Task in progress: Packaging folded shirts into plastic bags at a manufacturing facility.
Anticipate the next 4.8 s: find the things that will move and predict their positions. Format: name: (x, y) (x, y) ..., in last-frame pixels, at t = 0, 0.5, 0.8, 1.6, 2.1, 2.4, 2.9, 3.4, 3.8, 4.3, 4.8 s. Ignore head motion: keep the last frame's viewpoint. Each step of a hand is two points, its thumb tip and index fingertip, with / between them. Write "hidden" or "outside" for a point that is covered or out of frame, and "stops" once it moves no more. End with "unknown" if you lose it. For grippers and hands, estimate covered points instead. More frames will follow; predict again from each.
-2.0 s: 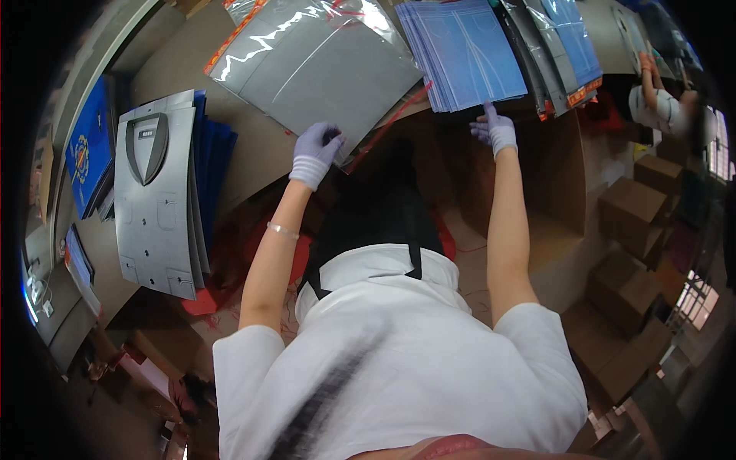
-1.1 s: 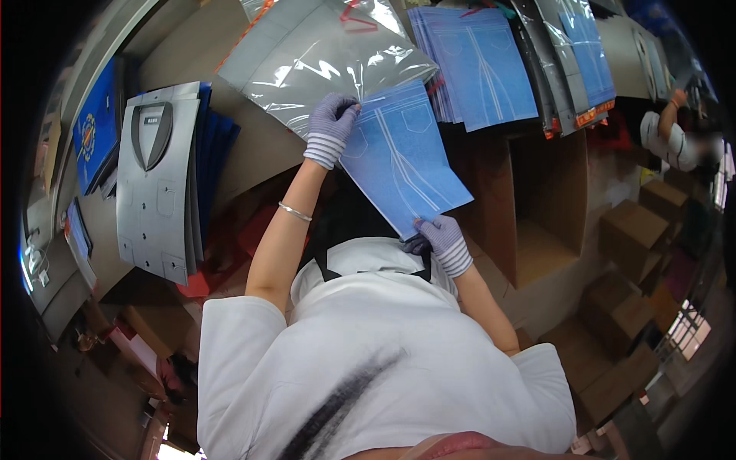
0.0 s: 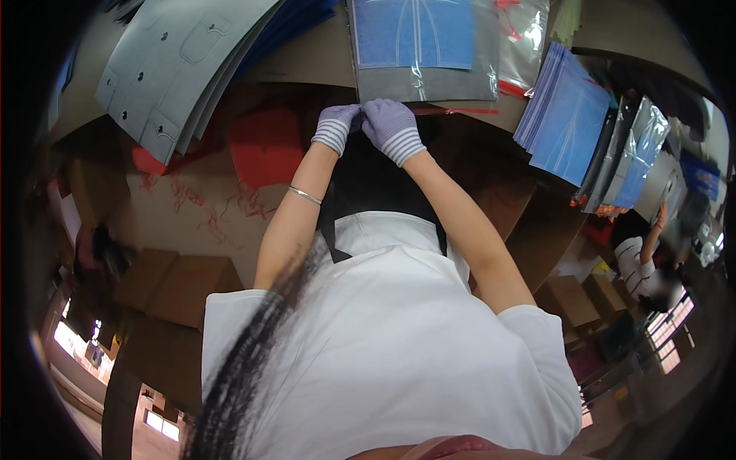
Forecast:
clear plastic bag with gray paper shirt: (423, 40) (415, 33) (400, 20) (635, 238) (633, 161) (637, 164) (637, 176) stops
blue paper jeans: (414, 25) (405, 18) (390, 6) (641, 248) hidden hidden hidden hidden hidden hidden hidden
gray folded paper shirt: (178, 63) (178, 63) (178, 63) (178, 63) (178, 63) (178, 63) (198, 17) outside (606, 148) (589, 159) (531, 137)
clear plastic bag with red strip: (521, 44) (521, 44) (521, 44) (521, 44) (521, 44) (521, 44) (521, 44) (521, 44) (521, 44) (497, 10) outside
left hand: (356, 101)/(363, 105) (346, 95)/(367, 102) (305, 67)/(345, 57) (311, 92)/(325, 101) (356, 118)/(365, 125) (378, 114)/(381, 109) (267, 0)/outside unknown
right hand: (372, 120)/(375, 112) (495, 207)/(496, 196) (444, 90)/(436, 87) (649, 302)/(656, 290) (604, 166)/(622, 162) (620, 169)/(625, 160) (590, 148)/(604, 134) (376, 96)/(418, 40) (563, 228)/(570, 220) (549, 217)/(556, 217) (520, 224)/(520, 218)

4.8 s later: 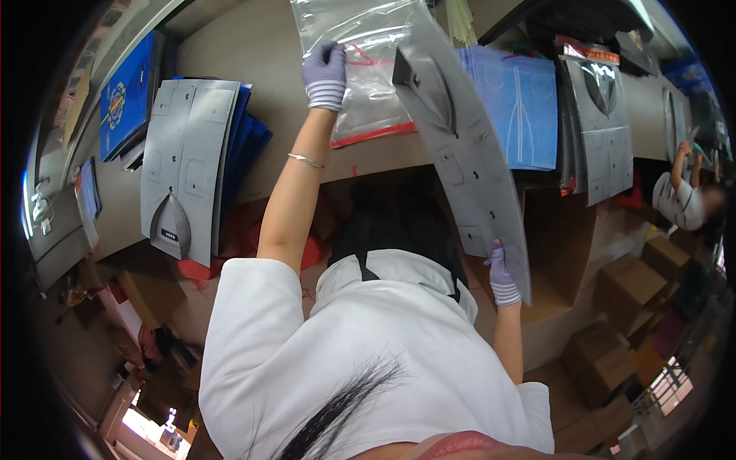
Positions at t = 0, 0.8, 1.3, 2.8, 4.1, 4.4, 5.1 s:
gray folded paper shirt: (466, 155) (452, 185) (457, 182) (385, 151) (390, 147) (379, 161) (385, 92)
clear plastic bag with red strip: (366, 46) (358, 51) (357, 61) (368, 56) (391, 142) (384, 156) (385, 91)
left hand: (340, 51)/(340, 53) (345, 119)/(345, 112) (331, 129)/(328, 125) (319, 103)/(317, 103) (340, 239)/(339, 239) (334, 263)/(336, 260) (367, 176)/(368, 168)
right hand: (493, 242)/(493, 236) (514, 253)/(517, 231) (504, 254)/(513, 235) (444, 71)/(446, 67) (449, 227)/(446, 226) (463, 210)/(467, 202) (521, 165)/(536, 169)

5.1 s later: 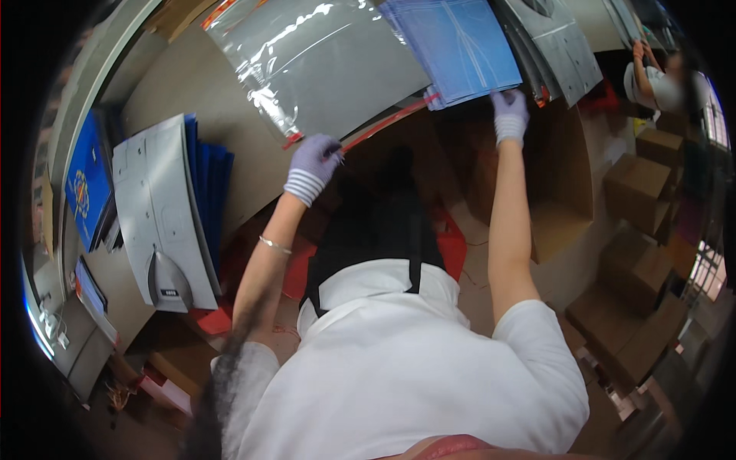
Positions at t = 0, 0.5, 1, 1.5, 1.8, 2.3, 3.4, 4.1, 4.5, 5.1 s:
gray folded paper shirt: (328, 63) (330, 61) (331, 48) (324, 58) (321, 73) (324, 104) (310, 110) (327, 71) (625, 88) hidden
clear plastic bag with red strip: (328, 63) (337, 55) (334, 45) (314, 64) (315, 82) (312, 111) (299, 116) (317, 71) (625, 88) (555, 17)
blue paper jeans: (466, 48) (523, 77) (421, 159) (408, 167) (348, 115) (301, 89) (288, 94) (285, 54) (621, 99) (564, 20)
left hand: (341, 155)/(339, 147) (334, 109)/(333, 108) (350, 93)/(348, 89) (355, 98)/(350, 94) (350, 135)/(348, 128) (299, 182)/(309, 182) (274, 180)/(298, 163) (249, 177)/(267, 157) (262, 173)/(271, 163) (196, 198)/(180, 194)
right hand: (492, 94)/(508, 94) (577, 129)/(574, 124) (498, 200)/(492, 193) (489, 217)/(484, 207) (428, 137)/(420, 132) (369, 166)/(366, 158) (380, 190)/(372, 187) (392, 73)/(392, 67) (635, 55)/(629, 46) (489, 23)/(481, 27)

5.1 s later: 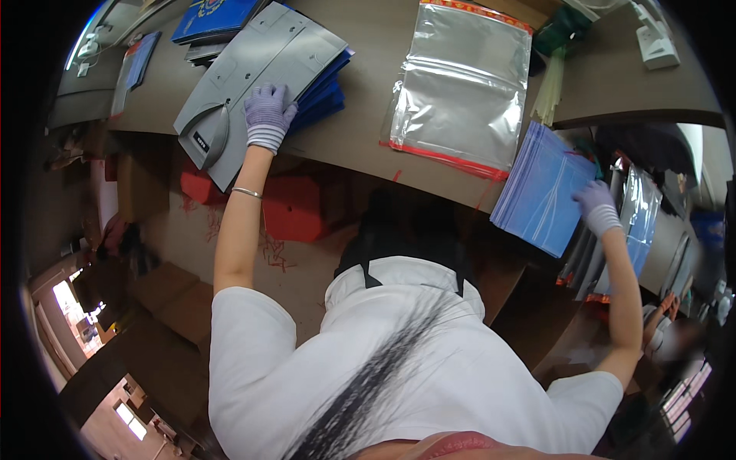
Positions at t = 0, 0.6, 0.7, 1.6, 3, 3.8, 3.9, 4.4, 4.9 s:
gray folded paper shirt: (255, 92) (256, 100) (275, 114) (526, 254) (481, 226) (441, 183) (439, 177) (443, 166) (442, 174)
clear plastic bag with red strip: (462, 90) (462, 90) (462, 90) (459, 94) (455, 102) (460, 94) (457, 95) (461, 105) (443, 166)
left hand: (291, 106)/(284, 90) (274, 135)/(272, 121) (275, 177)/(277, 162) (443, 122)/(439, 125) (413, 129)/(411, 122) (413, 113)/(405, 115) (407, 113)/(397, 111) (391, 133)/(390, 134) (360, 224)/(360, 224)
right hand: (583, 202)/(576, 198) (378, 120)/(364, 134) (389, 104)/(365, 125) (498, 339)/(507, 333) (496, 298)/(507, 287) (439, 261)/(433, 262) (492, 222)/(490, 220) (508, 180)/(511, 178) (457, 256)/(454, 258)

